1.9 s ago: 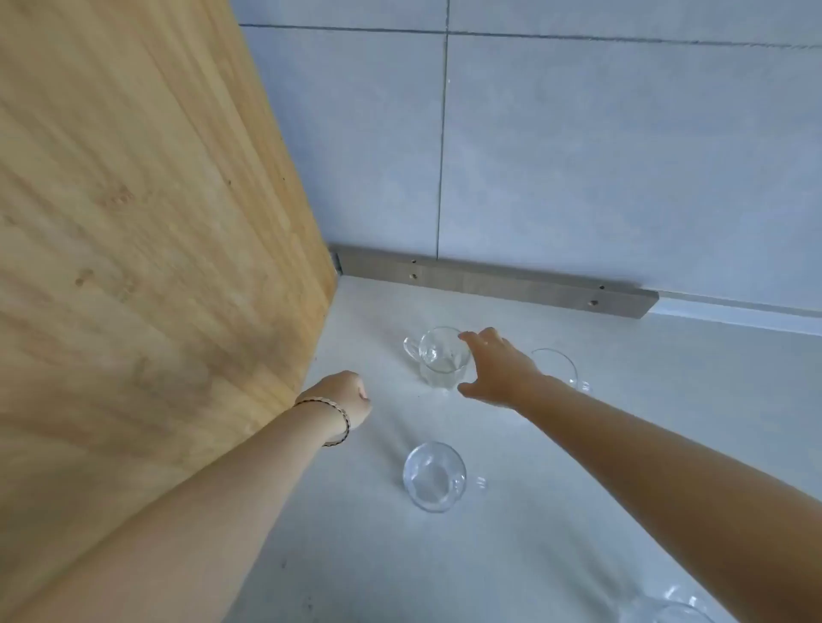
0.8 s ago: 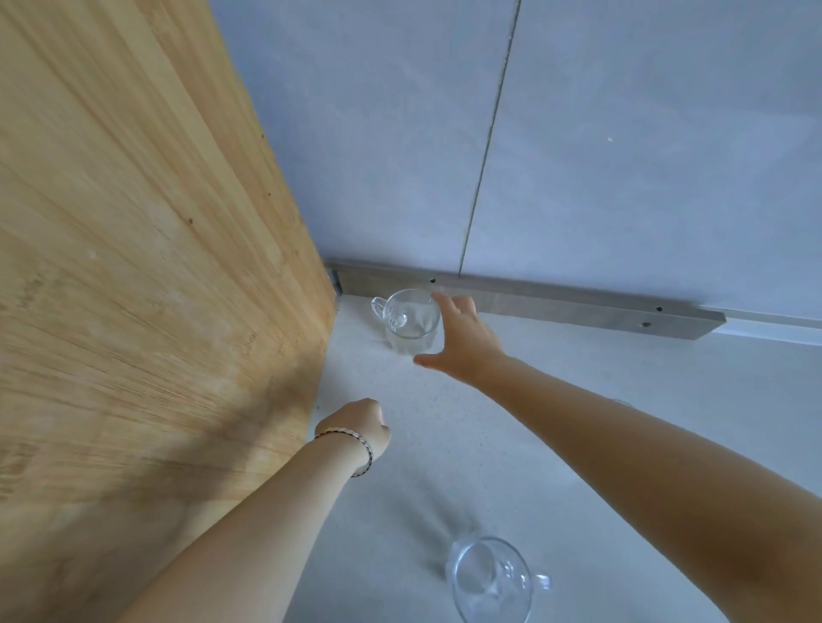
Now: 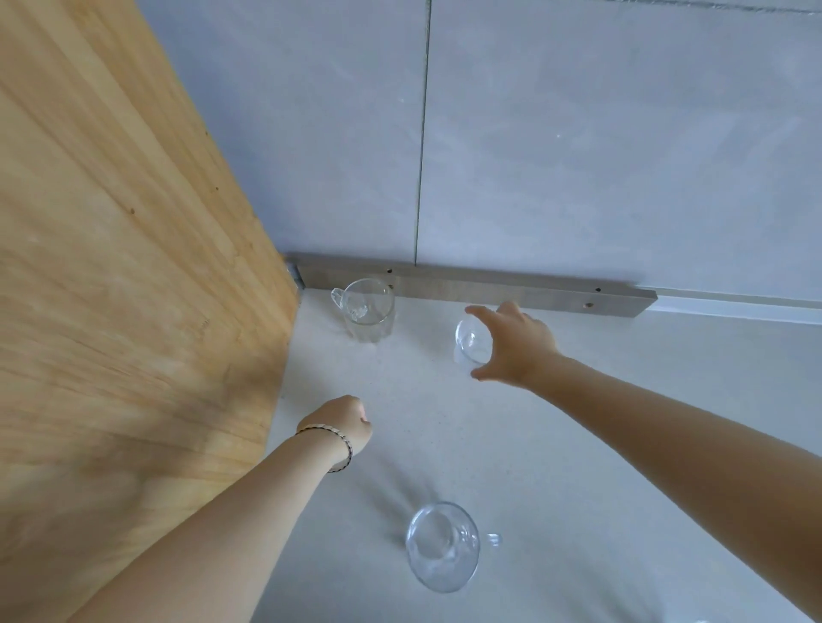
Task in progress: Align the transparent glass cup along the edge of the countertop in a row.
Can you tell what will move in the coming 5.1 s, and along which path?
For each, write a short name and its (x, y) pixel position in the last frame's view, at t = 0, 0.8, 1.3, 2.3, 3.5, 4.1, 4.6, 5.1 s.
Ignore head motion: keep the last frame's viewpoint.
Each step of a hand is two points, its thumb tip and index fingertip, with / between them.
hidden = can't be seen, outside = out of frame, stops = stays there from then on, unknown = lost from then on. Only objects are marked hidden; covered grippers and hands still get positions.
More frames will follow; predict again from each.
clear glass mug: (478, 339) (428, 318) stops
clear glass mug: (443, 546) (443, 546) (455, 529) (513, 319) stops
clear glass mug: outside outside outside outside (661, 450) (587, 334) stops
left hand: (351, 418)/(356, 426) (337, 451)/(343, 456) (355, 486)/(364, 495) (394, 458)/(403, 464) (450, 487)/(461, 501) (434, 436)/(438, 448) (538, 468)/(546, 482) outside
right hand: (472, 374)/(467, 306) (442, 489)/(433, 424) (457, 584)/(441, 485) (542, 377)/(545, 323) (635, 490)/(654, 412) (567, 342)/(601, 298) (724, 528)/(713, 506) outside

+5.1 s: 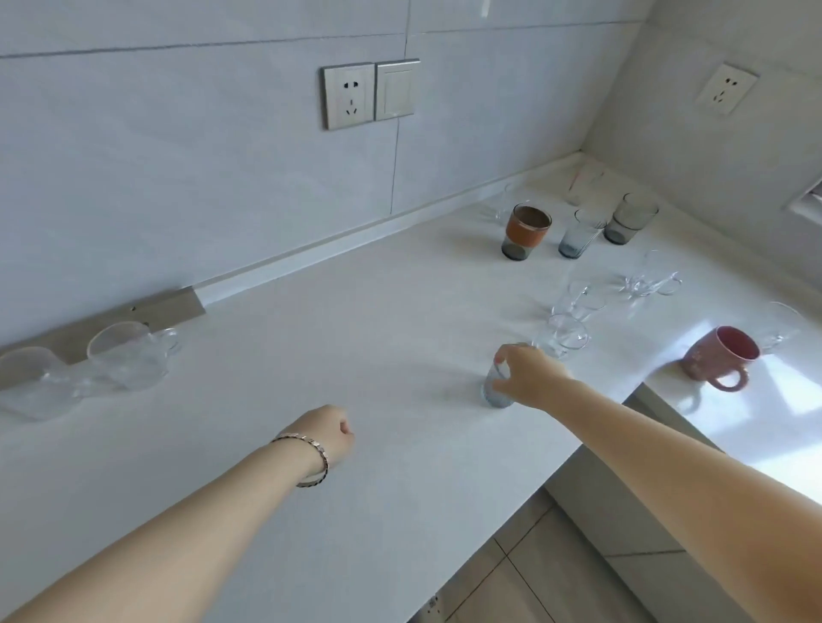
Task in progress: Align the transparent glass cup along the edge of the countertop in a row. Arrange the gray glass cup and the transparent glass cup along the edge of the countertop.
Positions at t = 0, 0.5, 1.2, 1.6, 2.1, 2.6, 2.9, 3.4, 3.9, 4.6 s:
gray ribbed glass tumbler: (505, 379) (510, 372) (143, 480) outside outside stops
clear glass mug: (564, 337) (564, 337) (564, 337) (564, 337) (564, 337) (564, 337) (564, 337) (560, 336) (521, 330) (206, 324)
left hand: (337, 429)/(344, 440) (365, 416)/(377, 423) outside outside outside outside (189, 466)/(197, 475) (442, 379)/(452, 386) (401, 392)/(410, 388) (92, 478)/(98, 471)
right hand: (496, 378)/(496, 358) (506, 389)/(501, 350) (133, 512)/(114, 439) outside outside (72, 550)/(94, 516) (333, 433)/(337, 415) (551, 344)/(550, 304) (529, 344)/(514, 307) (204, 350)/(202, 301)

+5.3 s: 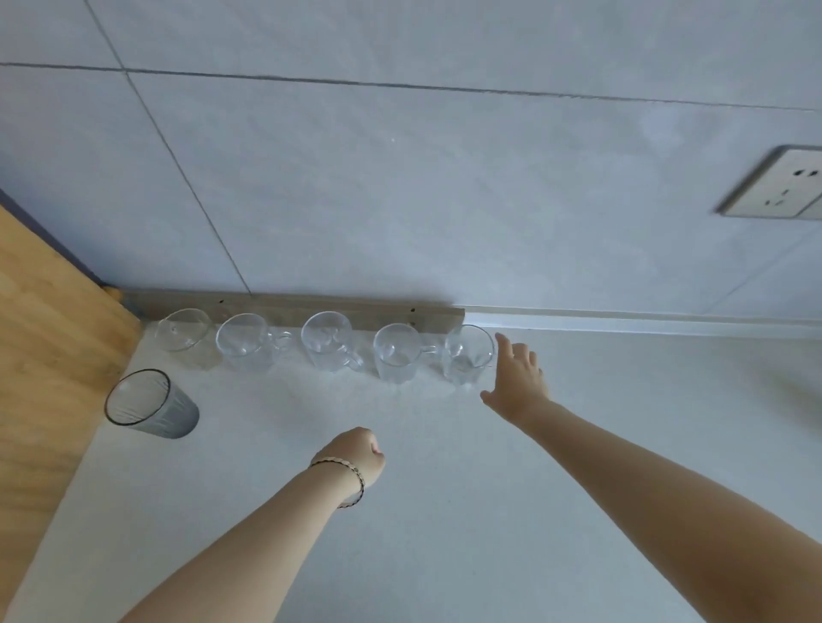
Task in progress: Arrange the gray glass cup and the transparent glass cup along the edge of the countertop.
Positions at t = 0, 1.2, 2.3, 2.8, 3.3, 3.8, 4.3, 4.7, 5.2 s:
clear glass mug: hidden outside (327, 447) (238, 393) stops
left hand: (366, 450)/(372, 456) (816, 609)/outside (213, 533)/(222, 545) (190, 495)/(196, 504) (236, 526)/(232, 525) (570, 545)/(581, 564) outside outside outside
right hand: (485, 391)/(500, 334) outside (293, 477)/(328, 412) (199, 411)/(247, 368) (376, 482)/(390, 461) (756, 598)/(739, 575) outside outside outside

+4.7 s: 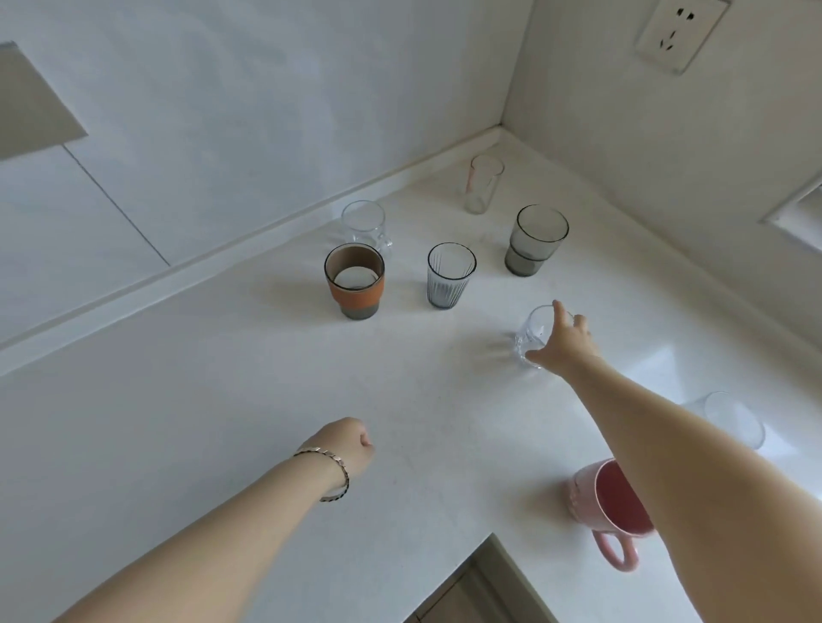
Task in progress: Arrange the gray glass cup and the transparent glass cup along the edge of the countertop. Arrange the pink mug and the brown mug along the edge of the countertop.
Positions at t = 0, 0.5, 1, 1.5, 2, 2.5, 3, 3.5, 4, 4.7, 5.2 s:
clear glass mug: (541, 335) (373, 388) outside outside outside outside stops
pink mug: (611, 501) (611, 501) (611, 501) (611, 501) (611, 501) (611, 501) (611, 501) (607, 500) (324, 462) outside outside
left hand: (362, 439)/(365, 452) (229, 493)/(233, 508) outside outside outside outside (222, 563)/(212, 593) (370, 492)/(373, 512) (143, 570)/(149, 581) outside outside
right hand: (526, 355)/(554, 305) (365, 425)/(355, 357) outside outside outside outside (409, 500)/(415, 472) (583, 493)/(605, 463) (307, 487)/(308, 416) outside outside

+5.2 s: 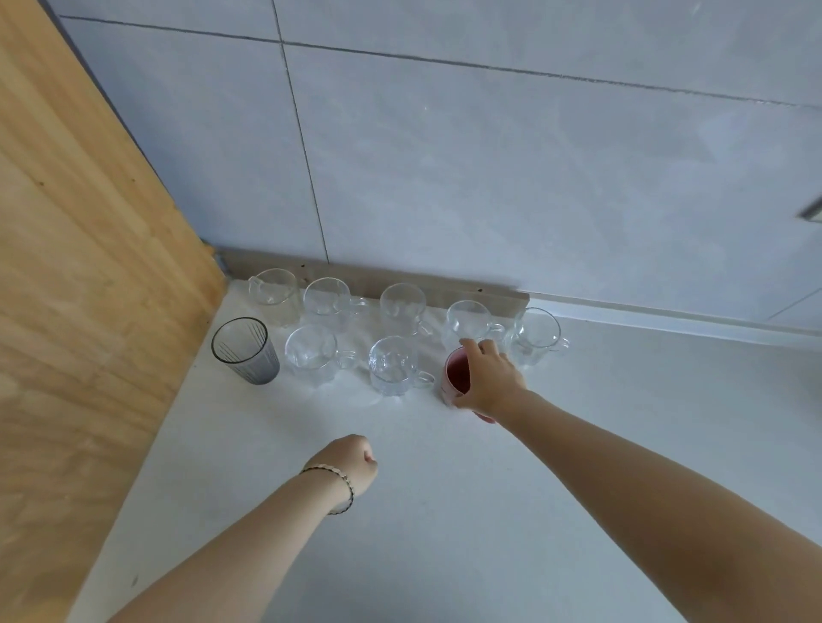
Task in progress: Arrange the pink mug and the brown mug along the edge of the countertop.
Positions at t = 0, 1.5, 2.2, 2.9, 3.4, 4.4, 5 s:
glass cup with brown sleeve: hidden outside (809, 468) (534, 393) stops
left hand: (359, 457)/(366, 464) outside (653, 500)/(665, 513) (439, 501)/(448, 514) (520, 484)/(517, 488) outside (775, 547)/(807, 566)
right hand: (451, 400)/(462, 343) outside outside/(817, 417) (523, 410)/(557, 352) (626, 488)/(620, 470) outside outside

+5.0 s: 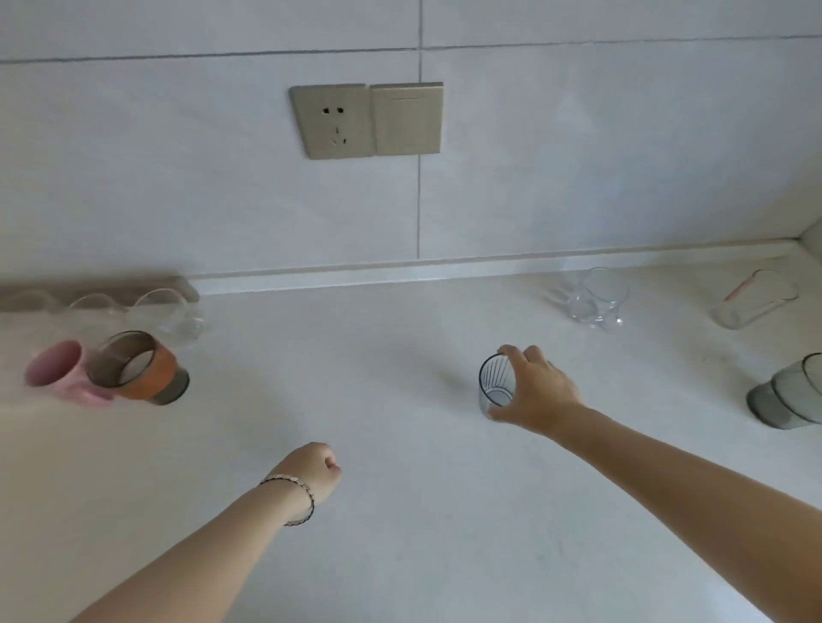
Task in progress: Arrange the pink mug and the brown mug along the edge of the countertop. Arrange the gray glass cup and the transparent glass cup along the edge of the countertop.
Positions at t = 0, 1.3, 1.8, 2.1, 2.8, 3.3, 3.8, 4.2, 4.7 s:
gray ribbed glass tumbler: (501, 384) outside outside stops
clear glass mug: (597, 298) (597, 298) (597, 298) (597, 298) (597, 298) (589, 297) (573, 323) (426, 392) (120, 469)
left hand: (325, 464)/(333, 474) outside outside outside (359, 418)/(359, 428) (465, 365)/(472, 373) (441, 358)/(446, 367) (312, 438)/(319, 447) outside
right hand: (488, 407)/(497, 349) outside outside outside/(5, 483) (498, 426)/(498, 415) (587, 308)/(624, 266) (574, 333)/(587, 290) (416, 428)/(414, 357) (22, 532)/(64, 441)

